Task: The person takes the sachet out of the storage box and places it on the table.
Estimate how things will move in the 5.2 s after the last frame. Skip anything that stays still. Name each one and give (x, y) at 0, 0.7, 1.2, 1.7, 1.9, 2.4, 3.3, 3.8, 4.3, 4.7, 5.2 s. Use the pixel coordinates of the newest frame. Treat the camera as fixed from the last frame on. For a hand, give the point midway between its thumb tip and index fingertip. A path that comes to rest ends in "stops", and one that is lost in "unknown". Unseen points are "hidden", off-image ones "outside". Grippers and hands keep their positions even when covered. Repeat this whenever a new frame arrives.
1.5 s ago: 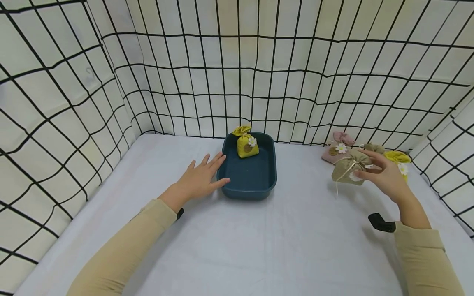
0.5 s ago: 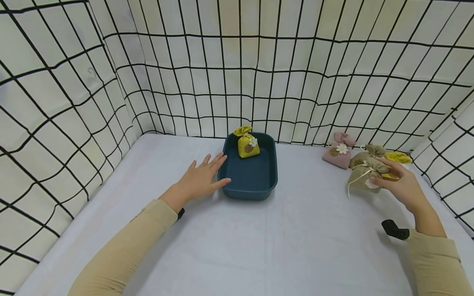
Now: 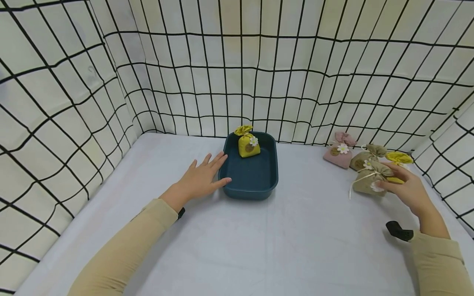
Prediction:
beige sachet with white flower: (371, 180) (384, 182) (396, 186) (401, 189) stops
right hand: (364, 171) (382, 171) (394, 175) (401, 178) (402, 178) (408, 178) (418, 167) (386, 159) (340, 155) (312, 150) (290, 144)

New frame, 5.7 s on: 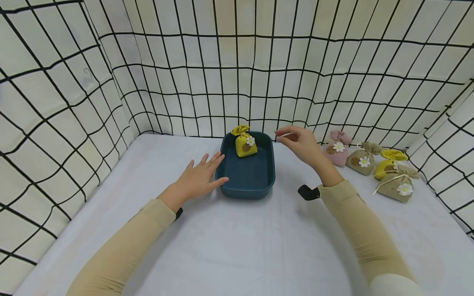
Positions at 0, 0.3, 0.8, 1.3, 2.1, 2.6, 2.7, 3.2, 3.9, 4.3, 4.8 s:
right hand: (267, 136) (260, 132) (256, 127) (245, 128) (238, 137) (237, 141) (237, 141) (235, 143) (234, 144) (233, 143) (234, 137)

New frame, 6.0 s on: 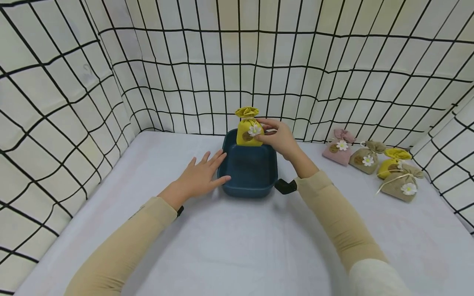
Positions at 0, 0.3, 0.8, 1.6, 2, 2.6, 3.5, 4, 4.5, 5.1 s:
yellow sachet with white flower: (250, 130) (257, 131) (269, 137) (295, 147) (306, 151) (324, 161) (351, 174) (358, 178) (361, 180) (363, 180)
right hand: (247, 129) (255, 131) (268, 136) (294, 146) (306, 150) (320, 160) (346, 173) (353, 177) (355, 179) (359, 179)

